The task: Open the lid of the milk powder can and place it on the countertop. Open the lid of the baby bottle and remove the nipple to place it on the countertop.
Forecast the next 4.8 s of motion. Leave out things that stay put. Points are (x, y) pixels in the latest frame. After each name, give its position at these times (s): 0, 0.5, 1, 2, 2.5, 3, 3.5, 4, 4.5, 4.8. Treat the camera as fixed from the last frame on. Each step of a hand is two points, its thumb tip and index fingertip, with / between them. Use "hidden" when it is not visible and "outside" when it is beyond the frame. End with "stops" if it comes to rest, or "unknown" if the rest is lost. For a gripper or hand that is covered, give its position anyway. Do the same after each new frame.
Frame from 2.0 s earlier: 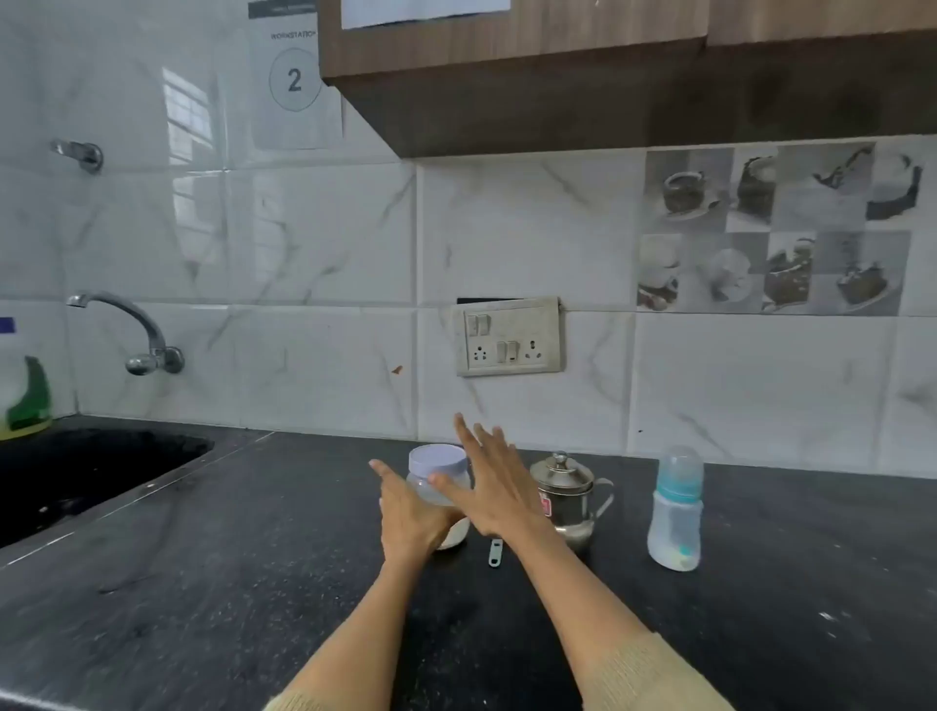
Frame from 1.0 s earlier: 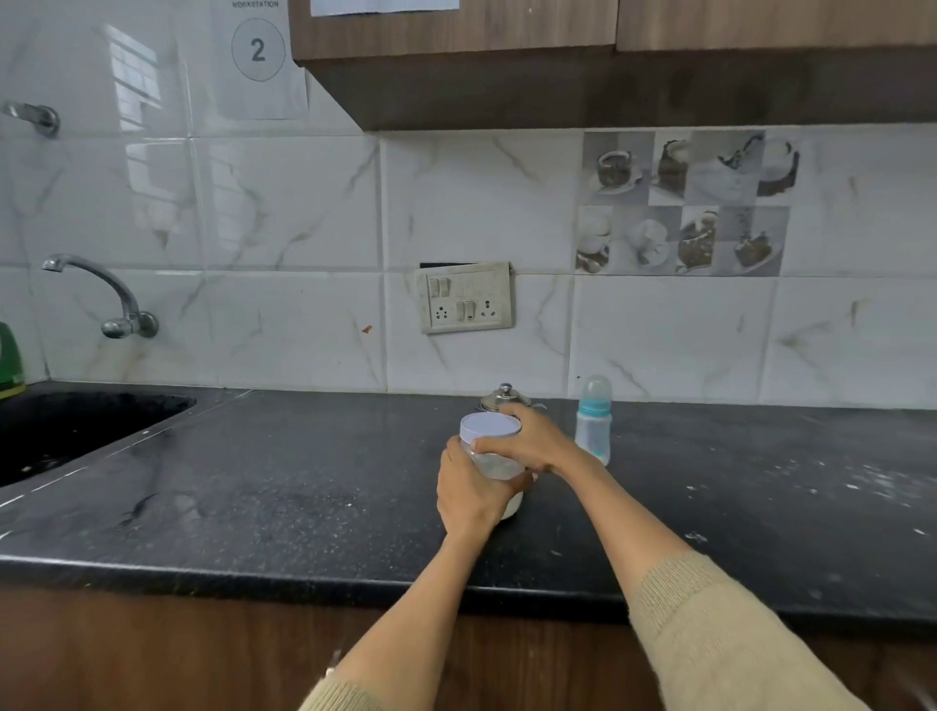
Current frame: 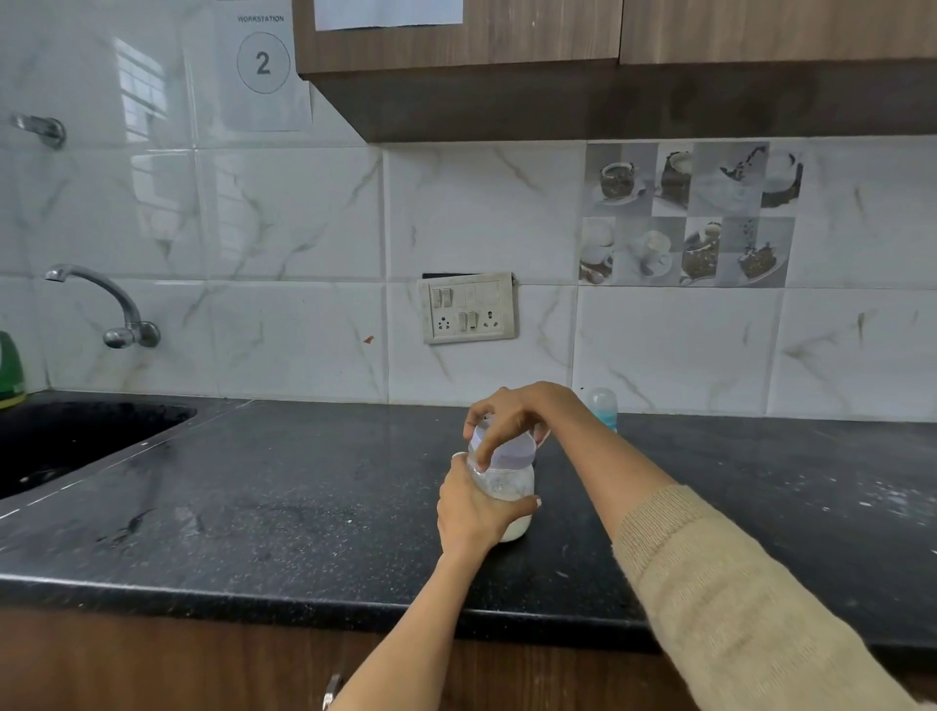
clear jar of milk powder: (502, 495) (428, 450) (406, 434) (404, 442) stops
lavender jar lid: (502, 444) (498, 431) (414, 514) (397, 529) stops
translucent baby bottle: (596, 451) (596, 451) (596, 451) (596, 451) (596, 451) (596, 451) (596, 454) (574, 466) (522, 502) (516, 502)
clear bottle cap: (602, 402) (602, 402) (602, 402) (602, 402) (602, 402) (602, 402) (599, 403) (578, 408) (527, 431) (519, 432)
bottle nipple with teal ring: (606, 419) (606, 419) (606, 419) (606, 419) (606, 419) (606, 419) (599, 420) (576, 427) (525, 457) (517, 457)
left hand: (541, 499)/(481, 462) (467, 457)/(406, 429) (441, 443)/(392, 416) (434, 446)/(371, 419) (491, 387)/(408, 375) (586, 423)/(551, 409) (596, 451)/(574, 432) (576, 461)/(564, 442) (528, 503)/(514, 478) (526, 511)/(502, 486)
right hand: (477, 462)/(466, 437) (490, 431)/(509, 416) (417, 542)/(443, 516) (390, 557)/(418, 522) (476, 487)/(494, 459) (587, 451)/(623, 424) (594, 446)/(608, 432) (572, 455)/(584, 438) (519, 491)/(535, 471) (503, 496)/(518, 481)

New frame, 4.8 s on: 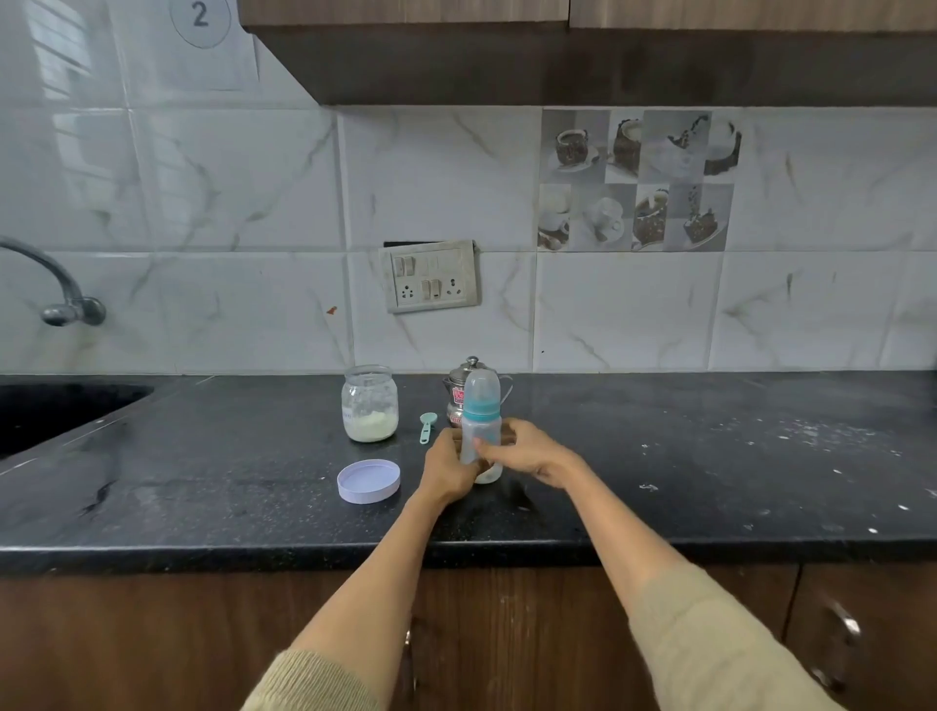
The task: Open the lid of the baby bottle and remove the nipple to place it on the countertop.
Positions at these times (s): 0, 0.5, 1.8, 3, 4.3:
clear bottle cap: (482, 386) (481, 388) (479, 383) (548, 435) (549, 435)
left hand: (490, 457)/(468, 438) (488, 456)/(470, 429) (488, 457)/(458, 405) stops
right hand: (468, 443)/(482, 431) (456, 387)/(480, 377) (456, 396)/(460, 377) (522, 447)/(553, 425) (465, 406)/(451, 390)

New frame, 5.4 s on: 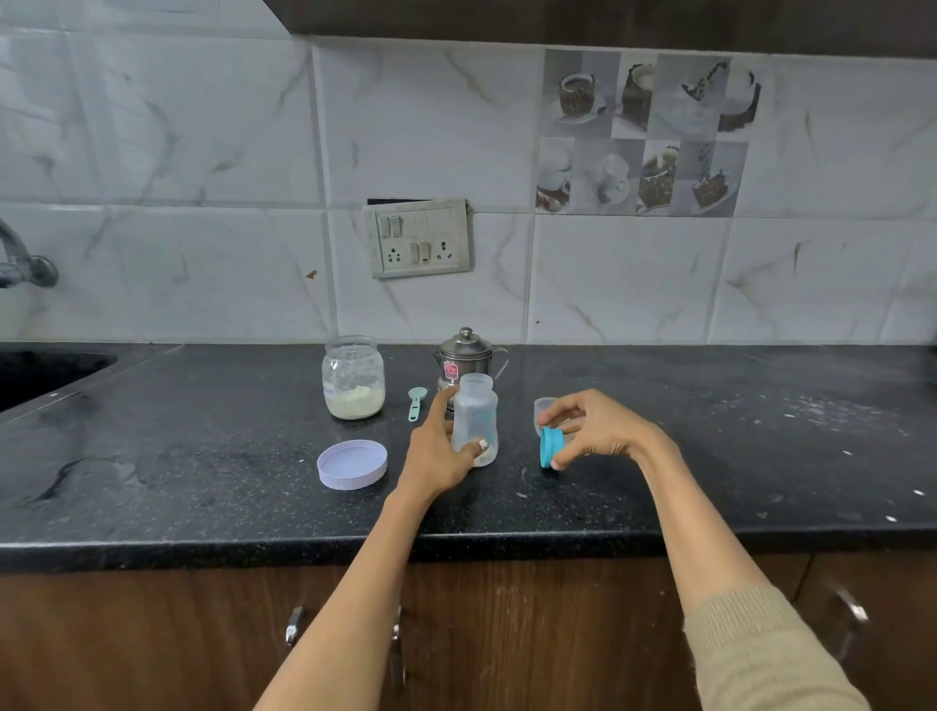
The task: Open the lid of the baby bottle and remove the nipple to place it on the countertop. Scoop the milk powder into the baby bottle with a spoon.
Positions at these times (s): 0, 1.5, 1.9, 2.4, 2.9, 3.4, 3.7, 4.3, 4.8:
clear jar of milk powder: (353, 378) (353, 378) (353, 378) (352, 376) (346, 365) (365, 377) (371, 375) (375, 379) (378, 380)
mint green measuring spoon: (416, 402) (416, 402) (411, 388) (406, 372) (381, 283) (361, 322) (365, 332) (371, 352) (376, 368)
left hand: (484, 442)/(456, 385) (369, 386)/(297, 346) (381, 391)/(310, 367) (376, 390)/(337, 374) (370, 379)/(325, 357) (390, 398)/(347, 359) (394, 400)/(353, 354) (403, 415)/(364, 361) (404, 413)/(354, 362)
right hand: (552, 468)/(538, 428) (409, 377)/(410, 367) (408, 394)/(424, 388) (412, 392)/(426, 377) (401, 285)/(395, 281) (377, 317)/(376, 308) (378, 347)/(371, 344) (386, 382)/(387, 374) (379, 364)/(385, 363)

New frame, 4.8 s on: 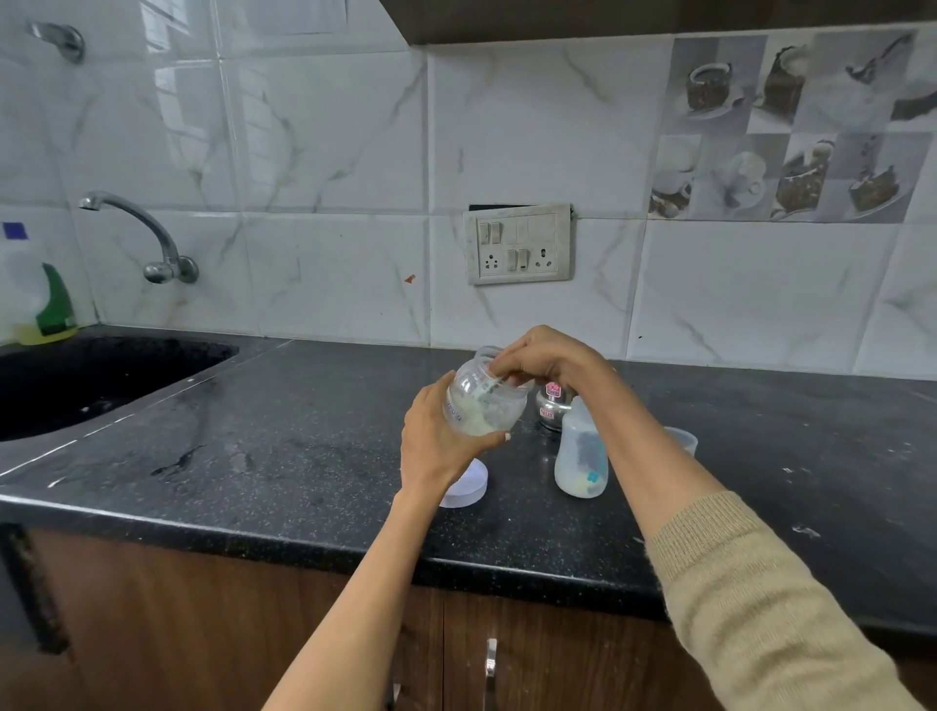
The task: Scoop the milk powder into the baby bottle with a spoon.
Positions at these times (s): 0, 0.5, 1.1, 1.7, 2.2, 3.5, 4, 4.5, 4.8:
mint green measuring spoon: (483, 383) (492, 365) (489, 360) (488, 354) (492, 343) (586, 339) (617, 385) (610, 398) (610, 397)
left hand: (510, 433)/(460, 374) (505, 426)/(457, 381) (501, 418)/(455, 381) (499, 414)/(453, 381) (501, 397)/(450, 367) (568, 417)/(500, 370) (630, 450)/(575, 410) (615, 445)/(572, 409) (613, 443)/(571, 407)
right hand: (486, 378)/(490, 377) (504, 357)/(513, 361) (505, 348)/(515, 358) (509, 345)/(518, 354) (513, 334)/(522, 340) (608, 333)/(619, 337) (639, 378)/(647, 382) (628, 382)/(637, 390) (618, 373)/(630, 374)

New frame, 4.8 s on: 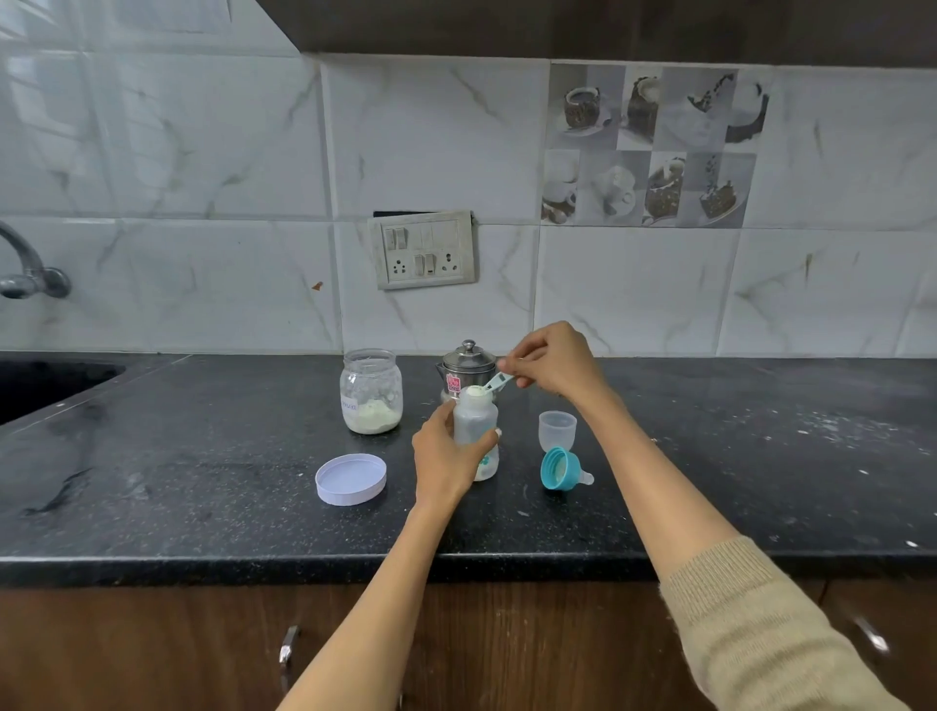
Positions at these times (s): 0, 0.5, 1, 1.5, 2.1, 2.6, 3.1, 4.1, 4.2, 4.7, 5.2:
mint green measuring spoon: (490, 386) (486, 386) (490, 380) (488, 382) (491, 373) (441, 313) (411, 385) hidden hidden (420, 417) (420, 417)
left hand: (499, 428)/(463, 399) (496, 428)/(462, 400) (496, 428)/(462, 400) (496, 428)/(460, 399) (498, 428)/(462, 400) (492, 422)/(448, 391) (483, 448)/(463, 419) (455, 436)/(453, 435) (455, 437)/(452, 433) (474, 451)/(461, 432) (486, 451)/(461, 422)
right hand: (498, 364)/(509, 364) (502, 371)/(501, 365) (519, 366)/(519, 362) (515, 371)/(515, 368) (516, 361)/(520, 359) (466, 299)/(471, 305) (414, 371)/(427, 365) (422, 411)/(429, 392) (421, 413)/(429, 395) (411, 366)/(424, 355) (518, 352)/(521, 355)

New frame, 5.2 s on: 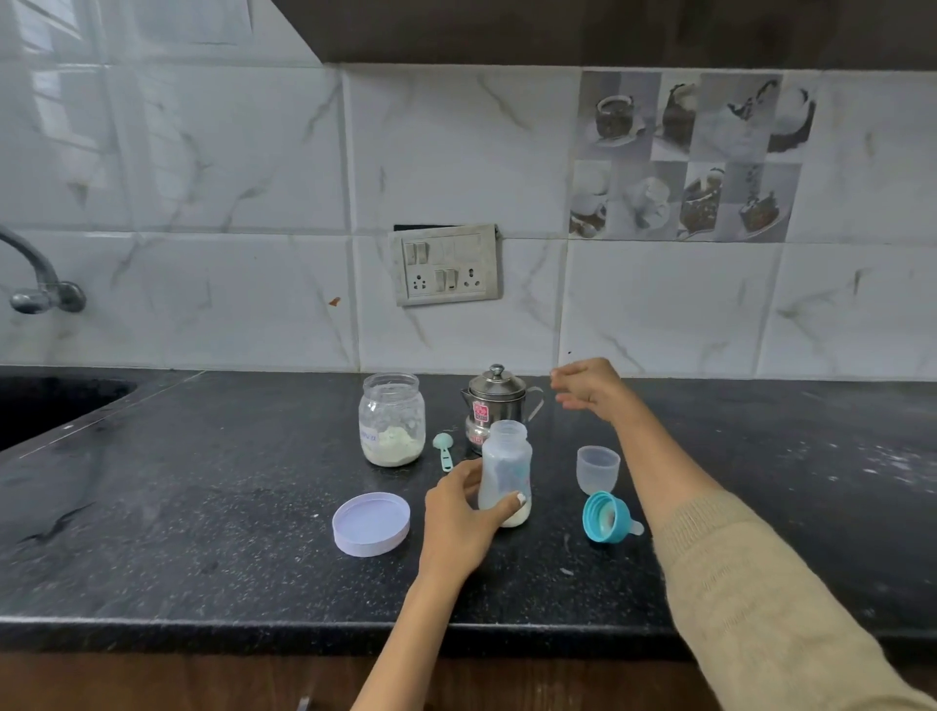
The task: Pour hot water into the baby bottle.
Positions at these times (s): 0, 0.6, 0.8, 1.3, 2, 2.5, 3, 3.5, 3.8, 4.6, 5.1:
small lidded steel pot: (496, 409) (496, 409) (496, 409) (497, 405) (511, 392) (548, 383) (563, 422) (558, 435) (559, 433) stops
left hand: (522, 495)/(492, 459) (524, 498)/(496, 459) (523, 499)/(497, 456) (525, 497)/(497, 456) (524, 498)/(500, 459) (509, 492)/(477, 456) (510, 493)/(471, 461) stops
right hand: (552, 379)/(554, 381) (545, 353)/(538, 396) (539, 357)/(543, 395) (521, 378)/(515, 391) (534, 364)/(532, 370) (572, 340)/(578, 353) (579, 363)/(589, 380) (565, 367)/(577, 388) (561, 363)/(569, 380) (553, 362)/(556, 375) (550, 360)/(550, 372)

